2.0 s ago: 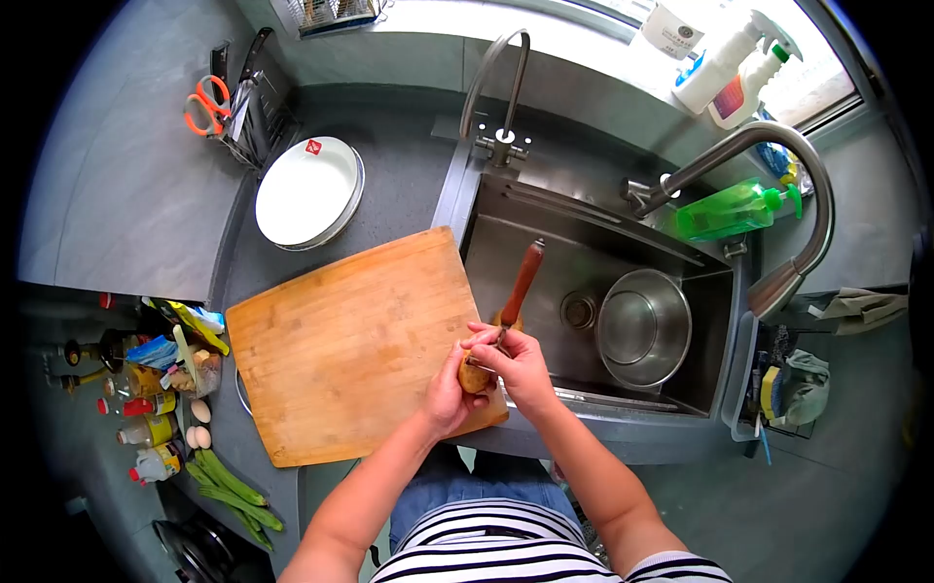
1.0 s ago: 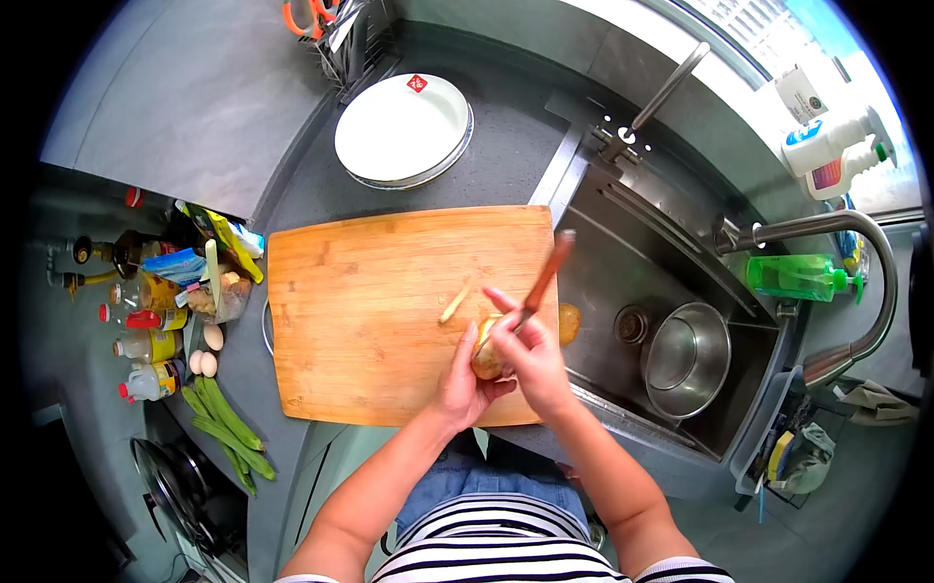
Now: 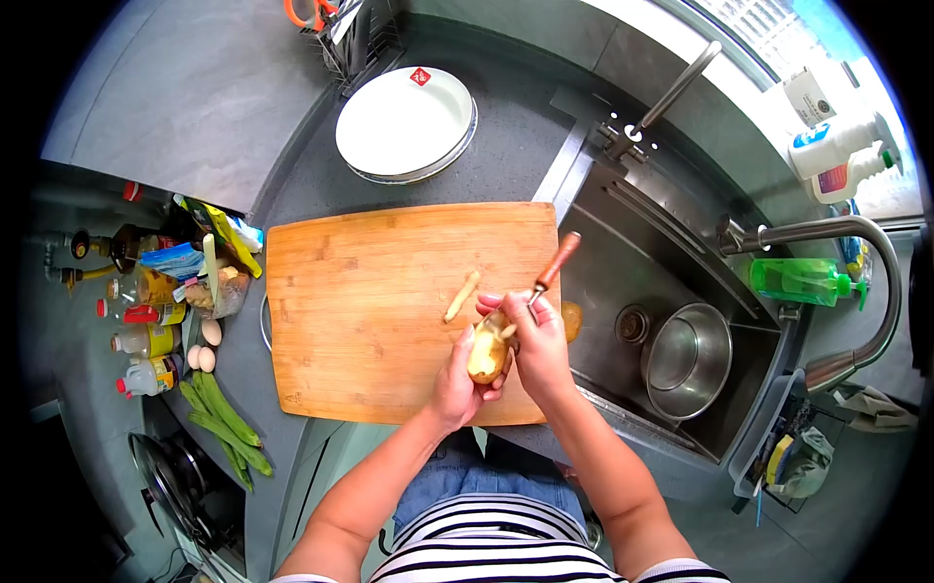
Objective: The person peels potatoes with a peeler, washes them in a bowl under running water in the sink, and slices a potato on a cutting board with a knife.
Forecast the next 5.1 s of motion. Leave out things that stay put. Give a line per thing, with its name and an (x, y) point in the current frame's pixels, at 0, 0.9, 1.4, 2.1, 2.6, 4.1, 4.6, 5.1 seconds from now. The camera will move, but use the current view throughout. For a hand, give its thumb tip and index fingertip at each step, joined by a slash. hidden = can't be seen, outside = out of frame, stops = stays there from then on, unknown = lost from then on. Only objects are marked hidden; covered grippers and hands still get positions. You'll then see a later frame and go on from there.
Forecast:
wooden-handled peeler: (541, 286) (567, 277) (480, 335) (503, 301) (592, 279) (555, 280) (545, 286) (553, 303)
small oblong potato: (489, 350) (486, 337) (465, 332) (476, 337) (474, 335) (487, 359) (483, 357) (476, 345)
left hand: (465, 325)/(506, 340) (456, 324)/(499, 331) (459, 332)/(463, 319) (508, 348)/(483, 314) (499, 337)/(464, 306) (461, 336)/(489, 337) (468, 343)/(486, 314) (451, 326)/(492, 332)
right hand: (512, 295)/(506, 304) (525, 285)/(525, 287) (516, 316)/(503, 301) (523, 319)/(526, 305) (554, 296)/(544, 288) (512, 296)/(506, 303) (503, 303)/(493, 313) (500, 336)/(498, 334)

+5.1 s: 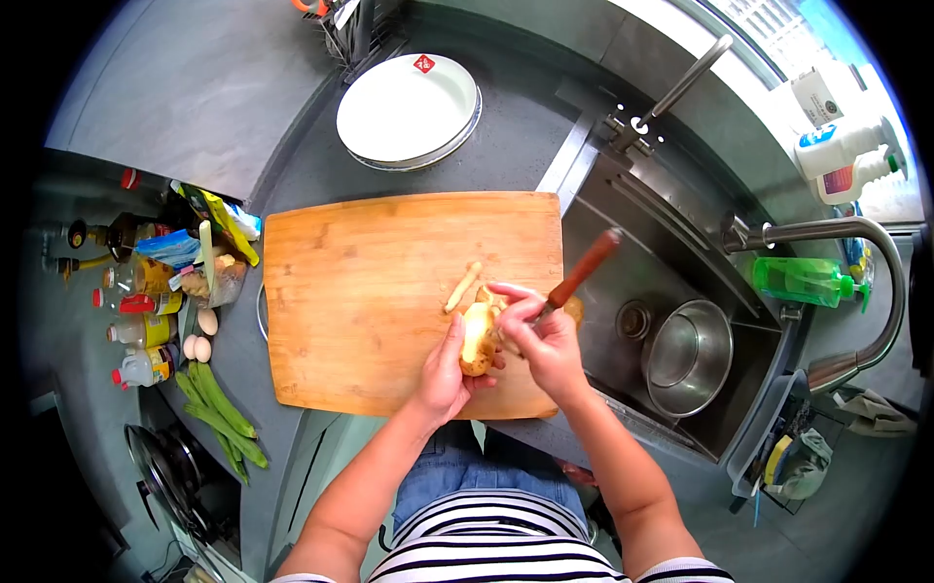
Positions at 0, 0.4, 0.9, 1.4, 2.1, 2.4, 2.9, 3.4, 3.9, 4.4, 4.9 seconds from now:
wooden-handled peeler: (558, 294) (555, 272) (529, 296) (555, 288) (558, 290) (532, 307) (566, 285) (581, 289) (531, 305) (557, 296) (527, 288)
small oblong potato: (477, 337) (493, 358) (480, 355) (469, 338) (465, 342) (471, 333) (466, 342) (476, 347) (470, 369) (459, 345) (471, 363)
left hand: (452, 317)/(494, 323) (465, 326)/(503, 341) (458, 316)/(498, 320) (443, 318)/(483, 324) (439, 323)/(482, 334) (448, 316)/(489, 322) (440, 324)/(482, 315) (455, 334)/(475, 319) (451, 333)/(488, 344) (435, 326)/(478, 337) (444, 333)/(491, 358)
right hand: (502, 328)/(500, 326) (508, 285)/(506, 289) (479, 338)/(478, 343) (498, 313)/(498, 312) (497, 314)/(500, 311) (478, 346)/(480, 345) (518, 299)/(514, 298) (525, 300)/(525, 297) (475, 341)/(471, 344) (497, 319)/(497, 318) (484, 307)/(476, 317)

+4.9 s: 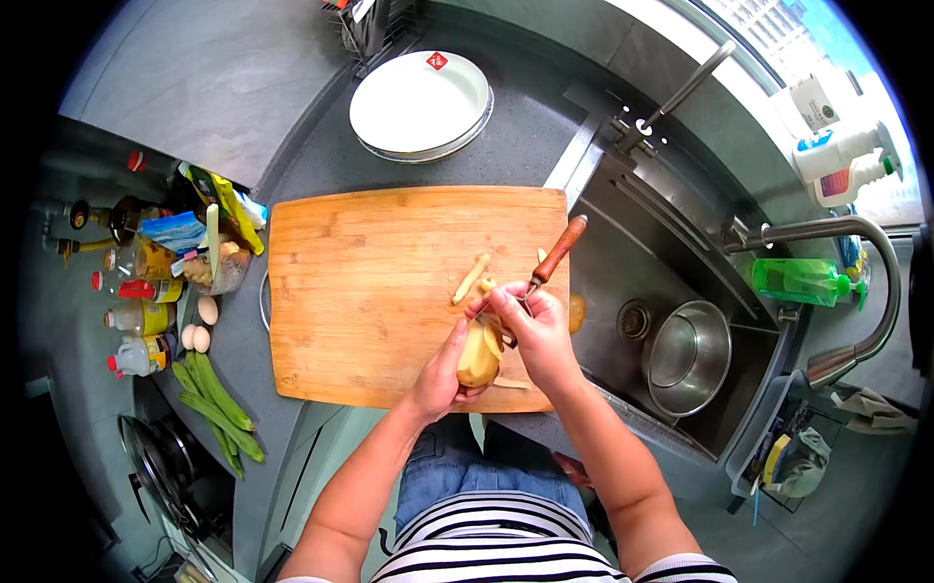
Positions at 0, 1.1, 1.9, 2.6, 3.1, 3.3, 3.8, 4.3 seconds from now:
wooden-handled peeler: (539, 275) (572, 276) (558, 266) (535, 269) (544, 270) (537, 268) (555, 266) (543, 278)
small oblong potato: (480, 351) (468, 337) (477, 344) (476, 343) (479, 339) (475, 337) (481, 336) (455, 318)
left hand: (454, 321)/(499, 348) (444, 316)/(490, 325) (475, 332)/(494, 326) (499, 357)/(486, 325) (499, 347)/(482, 316) (496, 345)/(478, 316) (504, 354)/(493, 323) (472, 321)/(468, 303)
right hand: (496, 293)/(488, 303) (520, 289)/(519, 289) (514, 279)/(508, 285) (502, 279)/(493, 287) (510, 275)/(500, 281) (495, 288)/(488, 295) (521, 271)/(514, 278) (509, 302)/(502, 308)

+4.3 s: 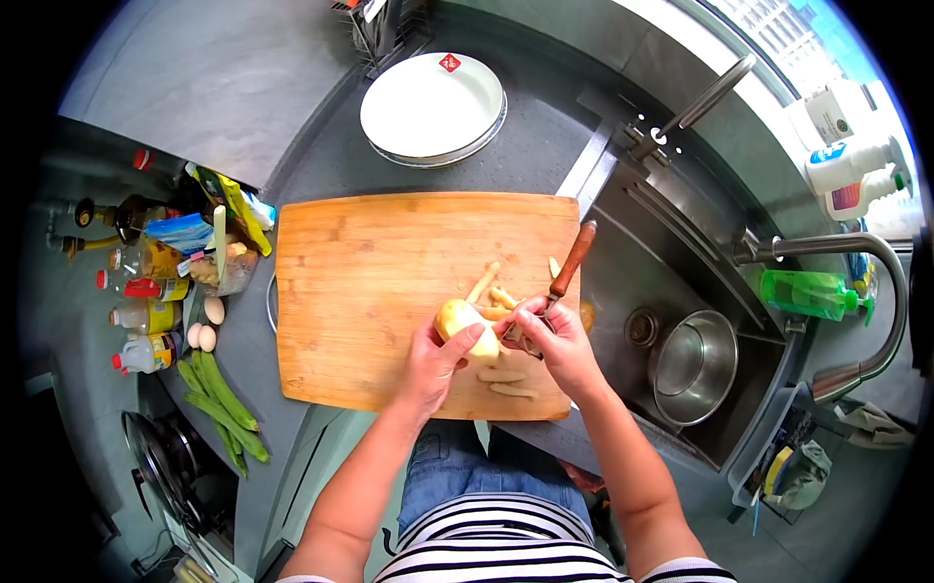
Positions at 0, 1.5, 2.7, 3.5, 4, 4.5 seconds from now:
wooden-handled peeler: (555, 290) (557, 283) (555, 290) (535, 286) stops
small oblong potato: (466, 329) (494, 343) (487, 346) (482, 357) (468, 352) (459, 345)
left hand: (482, 333)/(478, 314) (506, 352)/(493, 316) (512, 362)/(495, 329) (454, 306)/(500, 320) (448, 305)/(487, 327) (440, 302)/(480, 330)
right hand: (520, 313)/(513, 319) (524, 289)/(515, 297) (527, 285)/(513, 290) (495, 311)/(485, 321) (483, 313)/(475, 318) (485, 297)/(474, 305)

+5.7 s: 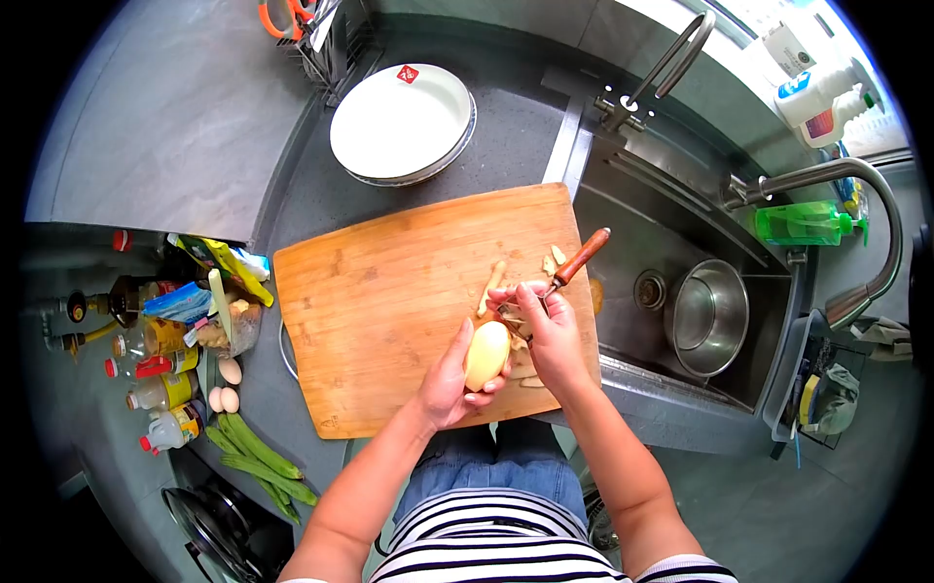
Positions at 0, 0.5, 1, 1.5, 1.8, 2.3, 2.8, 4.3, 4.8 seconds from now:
wooden-handled peeler: (558, 278) (569, 279) (559, 277) (556, 296) (569, 295) (570, 292) (572, 298) (524, 311) (588, 302)
small oblong potato: (486, 354) (496, 352) (494, 353) (489, 353) (490, 352) (492, 349) (487, 352) (464, 331) (520, 317)
left hand: (468, 322)/(503, 341) (486, 331)/(516, 331) (482, 335)/(513, 334) (471, 328)/(511, 342) (474, 327)/(508, 339) (471, 323)/(509, 339) (469, 324)/(515, 352) (447, 330)/(464, 311) (551, 329)/(559, 313)
right hand: (520, 288)/(510, 295) (535, 288)/(521, 294) (528, 285)/(518, 289) (529, 299)/(514, 305) (527, 309)/(516, 314) (534, 300)/(521, 307) (535, 307)/(520, 306) (508, 330)/(501, 328) (545, 356)/(548, 330)

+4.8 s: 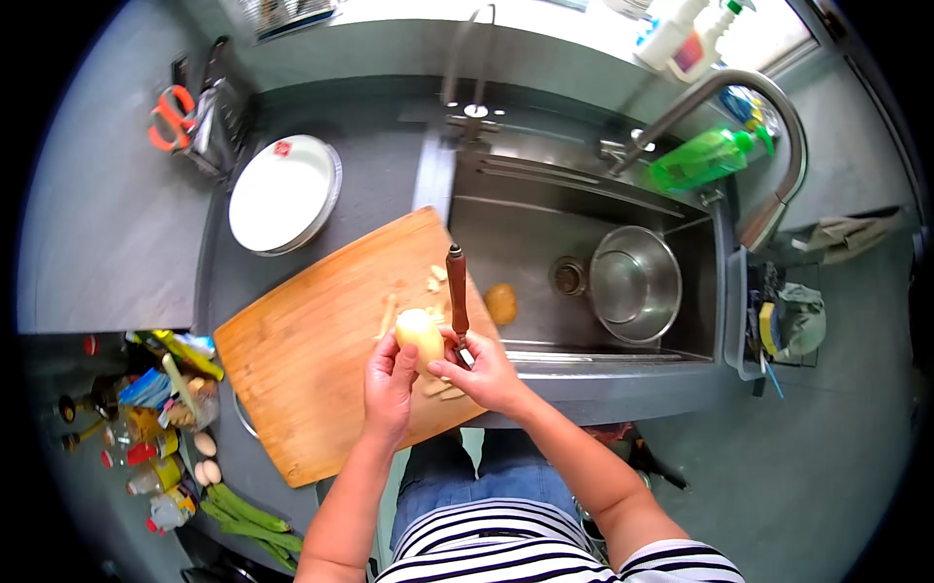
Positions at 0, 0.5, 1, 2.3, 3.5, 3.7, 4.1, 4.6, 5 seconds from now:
wooden-handled peeler: (460, 309) (632, 301) (598, 270) (515, 273) (551, 285) (561, 292) (535, 303) (411, 351) (430, 328)
small oblong potato: (419, 338) (601, 302) (600, 276) stops
large round potato: (501, 303) (501, 303) hidden hidden (507, 308) (502, 324) (461, 355) (421, 380) (423, 390)
left hand: (412, 342)/(426, 326) (573, 299)/(583, 310) (549, 273)/(546, 265) (410, 337)/(410, 319) (536, 306)/(503, 275) (513, 313)/(519, 300) (473, 374)/(467, 345) (354, 381)/(409, 358) (361, 392)/(402, 377)
right hand: (429, 367)/(431, 343) (628, 288)/(605, 300) (590, 275)/(566, 271) (499, 294)/(482, 299) (536, 313)/(531, 307) (555, 304)/(539, 309) (499, 330)/(495, 333) (388, 430)/(383, 409) (394, 357)/(394, 360)

